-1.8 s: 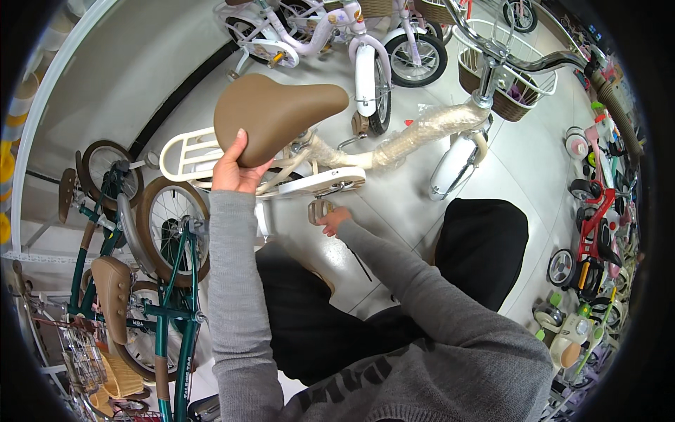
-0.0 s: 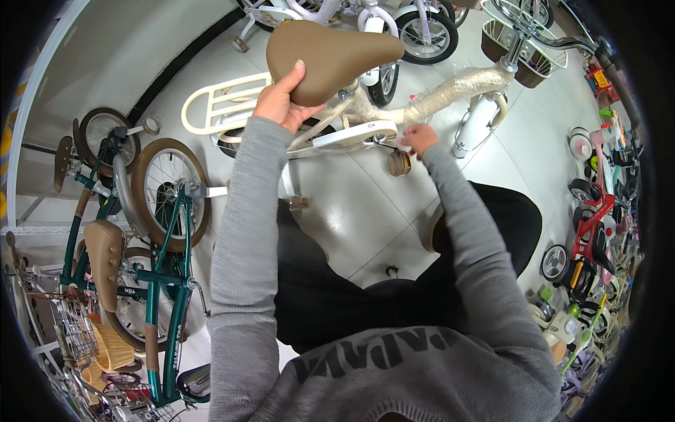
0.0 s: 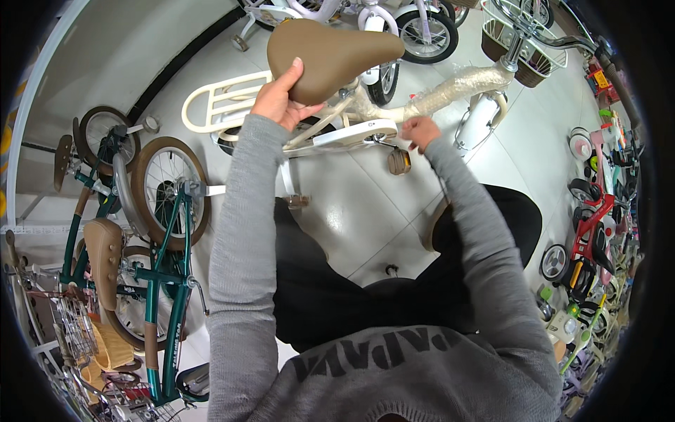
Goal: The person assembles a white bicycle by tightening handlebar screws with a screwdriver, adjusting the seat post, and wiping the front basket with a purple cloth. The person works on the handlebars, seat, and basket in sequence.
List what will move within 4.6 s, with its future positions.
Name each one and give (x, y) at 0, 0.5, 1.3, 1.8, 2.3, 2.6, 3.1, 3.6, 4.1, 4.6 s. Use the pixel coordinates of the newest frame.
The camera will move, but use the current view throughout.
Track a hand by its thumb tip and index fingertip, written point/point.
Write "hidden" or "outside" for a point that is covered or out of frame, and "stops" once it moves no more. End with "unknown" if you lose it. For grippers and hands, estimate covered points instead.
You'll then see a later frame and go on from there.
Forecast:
screwdriver with red and black handle: (439, 179) (442, 155) (434, 138) hidden hidden hidden hidden hidden hidden hidden
left hand: (302, 60)/(309, 70) (192, 102)/(182, 111) (205, 128)/(204, 131) (205, 123)/(189, 121) (201, 129)/(180, 129) (219, 101)/(195, 93) (242, 87)/(221, 76) (245, 79)/(224, 67) (265, 58)/(259, 54) (297, 66)/(272, 39)
right hand: (401, 138)/(405, 135) (418, 89)/(412, 83) (392, 69)/(404, 70) (395, 74)/(397, 39) (403, 73)/(396, 47) (402, 68)/(392, 40) (401, 71)/(392, 38) (398, 70)/(391, 38) (383, 66)/(382, 35) (382, 94)/(383, 46)

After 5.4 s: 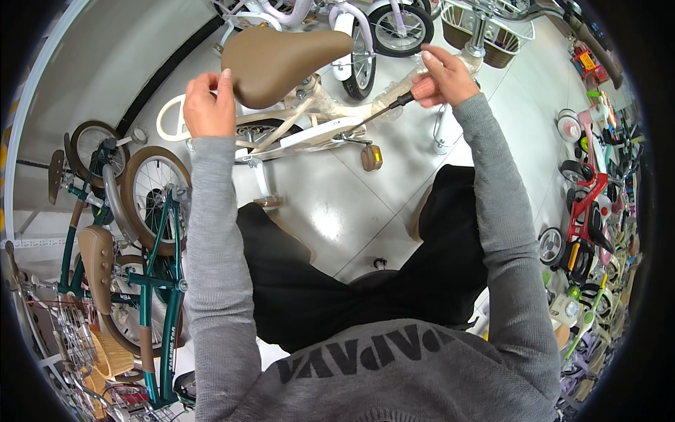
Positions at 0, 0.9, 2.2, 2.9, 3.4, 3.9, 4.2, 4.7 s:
screwdriver with red and black handle: (394, 104) (346, 102) (339, 100) (338, 107) (342, 108) (340, 107) (357, 80) (341, 74)
left hand: (245, 78)/(231, 76) (331, 133)/(332, 118) (333, 131)/(339, 117) (333, 136)/(335, 118) (331, 137)/(334, 119) (336, 141)/(331, 119) (308, 127)/(302, 108) (312, 93)/(306, 90)
right hand: (418, 60)/(417, 57) (352, 93)/(348, 88) (335, 98)/(346, 89) (340, 103)/(340, 88) (334, 102)/(344, 93) (336, 101)/(347, 92) (365, 77)/(375, 71) (357, 74)/(361, 64)

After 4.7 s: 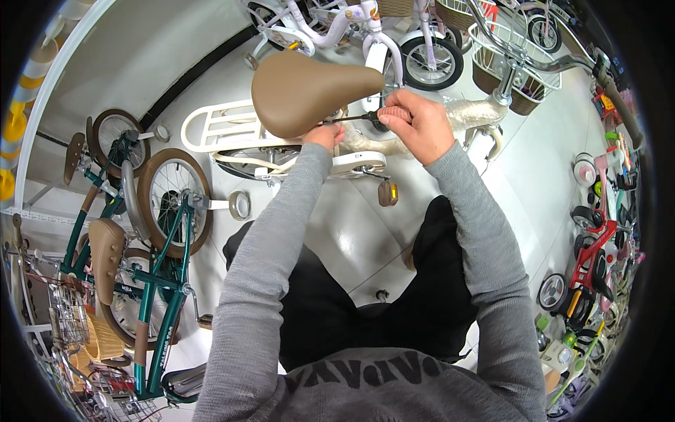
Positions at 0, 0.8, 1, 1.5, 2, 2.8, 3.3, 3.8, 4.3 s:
screwdriver with red and black handle: (370, 115) (358, 106) (356, 107) (358, 106) (352, 108) (352, 109) (354, 108) (378, 112) (370, 138)
left hand: (338, 124)/(333, 119) (333, 120)/(333, 116) (333, 120)/(332, 116) (332, 121)/(331, 117) (328, 120)/(329, 116) (331, 117)/(332, 115) (331, 116)/(331, 114) (324, 116)/(329, 116) (345, 161)/(354, 153)
right hand: (386, 117)/(391, 107) (374, 103)/(371, 79) (368, 105)/(369, 81) (372, 103)/(378, 80) (367, 105)/(364, 87) (367, 108)/(364, 85) (361, 104)/(372, 89) (389, 100)/(401, 95) (371, 132)/(376, 122)

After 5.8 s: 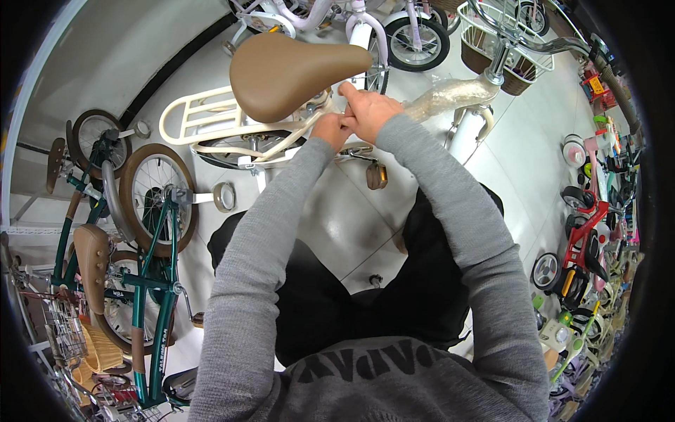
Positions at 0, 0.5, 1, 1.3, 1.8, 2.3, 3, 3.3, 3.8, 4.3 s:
screwdriver with red and black handle: (347, 116) (357, 102) (358, 102) (359, 102) (357, 104) (356, 104) (356, 105) (355, 104) (356, 103) (355, 116)
right hand: (342, 119)/(353, 100) (349, 110)/(365, 98) (357, 112)/(364, 100) (352, 111)/(365, 100) (348, 116)/(363, 102) (346, 114)/(359, 101) (347, 114)/(364, 106) (348, 114)/(362, 104) (350, 114)/(365, 103) (352, 122)/(360, 112)

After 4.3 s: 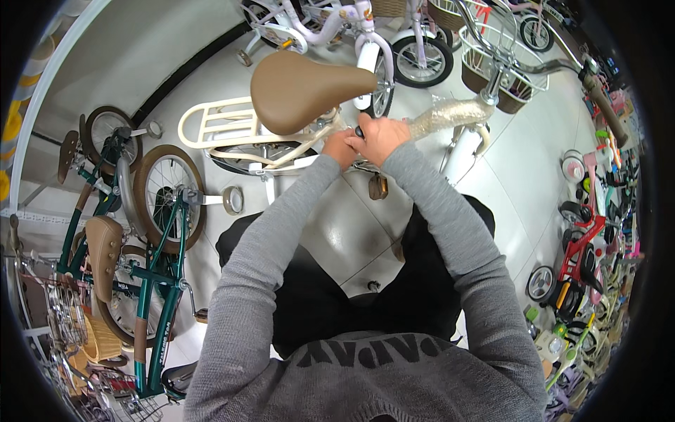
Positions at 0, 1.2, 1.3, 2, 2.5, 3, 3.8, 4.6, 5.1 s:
screwdriver with red and black handle: (360, 132) (363, 135) (365, 137) (255, 115) (273, 121) (275, 124) hidden hidden hidden
left hand: (359, 142)/(358, 141) (342, 146)/(337, 138) (337, 146)/(333, 140) (308, 137)/(323, 132) (317, 133)/(324, 130) (316, 134)/(322, 131) (315, 133)/(319, 134) (314, 137)/(322, 129) (316, 136)/(323, 129)
right hand: (358, 138)/(364, 129) (364, 124)/(366, 112) (368, 123)/(368, 110) (247, 104)/(239, 105) (259, 107)/(256, 113) (259, 111)/(255, 116) (260, 120)/(255, 113) (261, 123)/(251, 115) (257, 127)/(251, 120)

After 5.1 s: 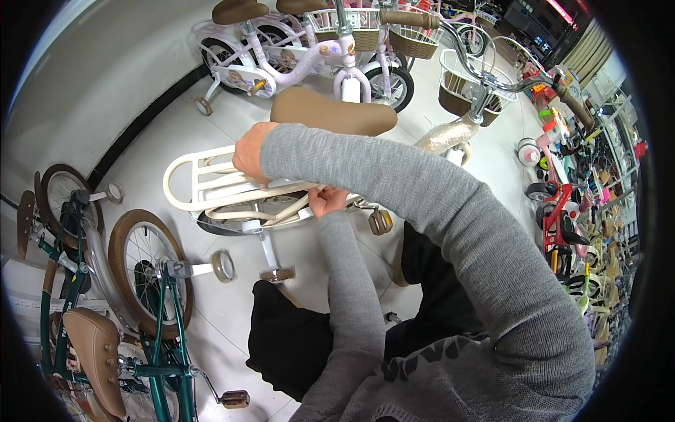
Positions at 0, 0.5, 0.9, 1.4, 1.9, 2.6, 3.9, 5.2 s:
screwdriver with red and black handle: hidden (278, 140) (421, 106) (437, 120) (392, 143) (403, 118) (374, 130) (374, 122)
left hand: (311, 182)/(316, 173) (308, 180)/(314, 176) (290, 188)/(300, 185) (295, 184)/(311, 182) (366, 197)/(367, 199) (331, 144)/(318, 136) (363, 131)/(349, 126) (350, 132)/(349, 132)
right hand: (268, 177)/(255, 170) (289, 122)/(281, 110) (442, 115)/(429, 110) (436, 118)/(435, 122) (391, 143)/(386, 152) (397, 122)/(401, 112) (372, 158)/(369, 149) (367, 140)/(364, 134)

